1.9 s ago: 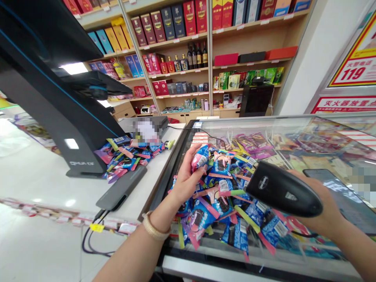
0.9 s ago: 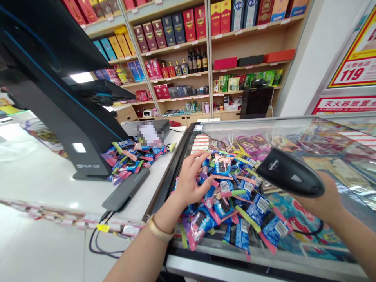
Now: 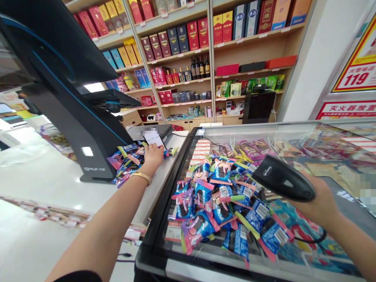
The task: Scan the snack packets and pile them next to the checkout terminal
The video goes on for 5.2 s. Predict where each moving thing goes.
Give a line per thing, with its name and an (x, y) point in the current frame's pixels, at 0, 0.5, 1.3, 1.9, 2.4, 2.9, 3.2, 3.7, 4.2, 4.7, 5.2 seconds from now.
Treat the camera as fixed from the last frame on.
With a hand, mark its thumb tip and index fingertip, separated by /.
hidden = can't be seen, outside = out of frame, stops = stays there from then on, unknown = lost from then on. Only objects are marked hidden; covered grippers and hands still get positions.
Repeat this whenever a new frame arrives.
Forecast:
black handheld barcode scanner: (283, 179) (282, 179) (278, 196) (281, 190) (284, 185) (282, 184) (281, 183) (279, 193) (273, 196) (284, 184) (285, 184)
blue and pink snack packet: (165, 154) (163, 150) (208, 163) (195, 153) hidden hidden hidden hidden hidden hidden hidden
blue and pink snack packet: hidden hidden (160, 166) (160, 166) (160, 166) (167, 158) (170, 154) (194, 156) (199, 158) stops
left hand: (162, 154)/(162, 151) (165, 153)/(164, 147) (211, 171)/(205, 161) (197, 160)/(191, 152) (189, 160)/(190, 153) (166, 170)/(165, 162) (171, 157)/(171, 153) (199, 163)/(194, 152) (202, 168)/(198, 152) (199, 160)/(202, 154) (166, 158)/(163, 154)
right hand: (283, 187)/(277, 179) (281, 187)/(277, 179) (273, 200)/(268, 195) (278, 196)/(272, 189) (282, 189)/(278, 183) (277, 190)/(275, 181) (279, 189)/(275, 182) (273, 199)/(269, 191) (270, 200)/(262, 192) (281, 191)/(276, 182) (284, 190)/(278, 182)

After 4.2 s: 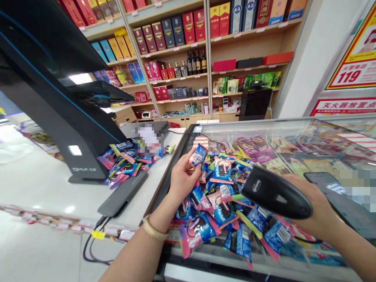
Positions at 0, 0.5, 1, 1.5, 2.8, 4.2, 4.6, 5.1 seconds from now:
black handheld barcode scanner: (276, 193) (286, 181) (287, 181) (285, 182) (288, 192) (284, 188) stops
blue and lime-green snack packet: (170, 149) (170, 149) (170, 149) (170, 149) (170, 149) (170, 149) (177, 146) (176, 135)
left hand: (201, 166)/(197, 149) (197, 158)/(200, 151) (163, 156)/(159, 151) (161, 155)/(158, 155) (198, 161)/(189, 152) (218, 171)/(218, 151) (175, 152)/(178, 139) (181, 140)/(178, 132)
right hand: (273, 198)/(264, 189) (282, 188)/(278, 179) (286, 187)/(280, 179) (285, 187)/(278, 178) (284, 197)/(280, 193) (285, 191)/(277, 183) (286, 190)/(279, 185) (285, 192)/(279, 186)

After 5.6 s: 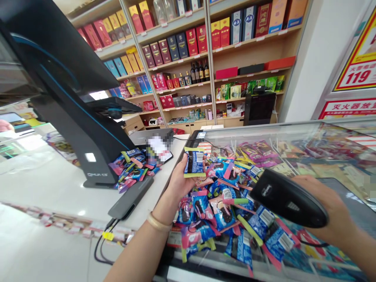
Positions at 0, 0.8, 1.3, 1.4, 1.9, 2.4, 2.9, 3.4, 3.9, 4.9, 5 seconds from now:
black handheld barcode scanner: (288, 199) (286, 190) (287, 188) (287, 188) (284, 189) (286, 189) (290, 194) (283, 199) (289, 194) (286, 189) (285, 188)
blue and lime-green snack packet: (194, 162) (192, 161) (199, 168) (199, 168) (199, 168) (199, 168) hidden hidden hidden hidden hidden
blue and pink snack packet: hidden hidden hidden hidden hidden (143, 162) (202, 156) (208, 164) (212, 167) hidden hidden
left hand: (187, 152)/(199, 156) (191, 158)/(194, 154) (194, 164)/(191, 150) (180, 161)/(176, 147) (145, 165)/(138, 159) (151, 161)/(142, 151) (199, 168)/(197, 159) (207, 174)/(206, 166) (211, 173)/(206, 164) (149, 165)/(140, 161) (148, 165)/(140, 159)
right hand: (286, 203)/(283, 200) (286, 194)/(287, 195) (290, 193)/(284, 186) (291, 193)/(285, 186) (287, 192)/(284, 187) (288, 193)/(282, 182) (286, 200)/(280, 190) (278, 203)/(281, 206) (283, 200)/(278, 188) (284, 194)/(281, 185) (286, 193)/(284, 186)

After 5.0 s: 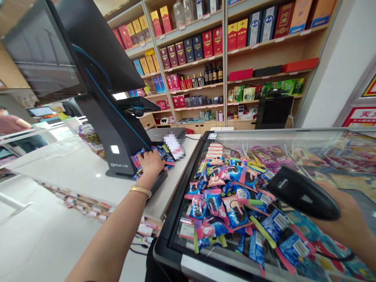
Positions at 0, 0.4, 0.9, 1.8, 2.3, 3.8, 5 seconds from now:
black handheld barcode scanner: (302, 193) (301, 194) (303, 198) (297, 201) (302, 196) (299, 194) (293, 199)
blue and lime-green snack packet: hidden hidden (213, 156) (221, 164) (204, 163) hidden hidden
blue and pink snack packet: hidden hidden hidden hidden hidden (188, 153) (222, 169)
left hand: (162, 160)/(155, 154) (160, 158)/(157, 149) (215, 162)/(213, 146) (221, 168)/(220, 154) (208, 161)/(207, 153) (187, 152)/(186, 151) (224, 175)/(221, 166)
right hand: (303, 198)/(301, 191) (304, 197)/(303, 195) (297, 205)/(296, 200) (293, 207)/(288, 197) (302, 203)/(295, 193) (299, 199)/(297, 194) (293, 205)/(283, 193)

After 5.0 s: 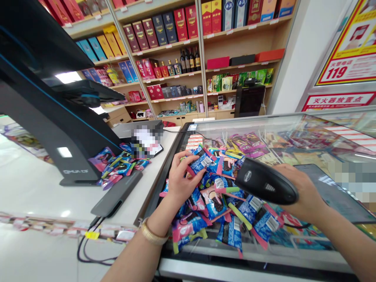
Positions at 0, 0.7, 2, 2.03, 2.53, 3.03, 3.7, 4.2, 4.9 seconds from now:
black handheld barcode scanner: (266, 183) (271, 173) (270, 175) (270, 175) (273, 188) (261, 200) (258, 196) (271, 171) (273, 169)
blue and pink snack packet: hidden hidden (147, 143) (154, 144) (179, 152) (185, 156) (189, 156) (189, 158) (193, 158)
left hand: (202, 168)/(198, 159) (151, 154)/(147, 144) (146, 151)/(144, 147) (153, 151)/(152, 146) (174, 156)/(190, 156) (178, 158)/(187, 151) (185, 160)/(188, 155) (190, 163)/(187, 153) (140, 159)/(132, 148)
right hand: (265, 188)/(257, 177) (272, 179)/(270, 171) (271, 178)/(268, 177) (271, 179)/(268, 178) (272, 189)/(267, 186) (261, 200)/(252, 190) (260, 197)/(254, 194) (270, 180)/(269, 172) (274, 176)/(272, 170)

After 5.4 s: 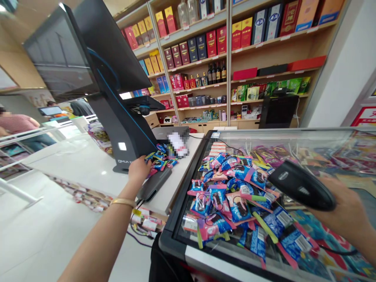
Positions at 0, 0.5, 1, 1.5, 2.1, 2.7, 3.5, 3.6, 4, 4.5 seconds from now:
black handheld barcode scanner: (301, 186) (302, 191) (297, 202) (289, 206) (306, 189) (304, 187) (302, 187) (302, 189) (302, 194) (292, 197)
blue and lime-green snack packet: (148, 158) (179, 160) (215, 165) (221, 165) (221, 177) (221, 177) (221, 177) (221, 177) (221, 177) hidden
blue snack packet with green and pink ends: hidden hidden hidden hidden hidden hidden (166, 155) (179, 155) (211, 156) (216, 159)
left hand: (150, 161)/(147, 160) (179, 156)/(183, 153) (212, 161)/(217, 155) (222, 173)/(221, 153) (235, 187)/(224, 156) (166, 162)/(152, 152) (170, 156)/(166, 152) (177, 154)/(181, 151) (208, 152)/(207, 141) (222, 164)/(212, 146)
right hand: (302, 193)/(301, 186) (303, 196)/(301, 191) (294, 205)/(287, 199) (289, 209)/(280, 203) (303, 194)/(300, 185) (304, 193)/(303, 187) (302, 194)/(300, 186) (302, 194)/(299, 186) (297, 201)/(294, 191) (293, 202)/(288, 201)

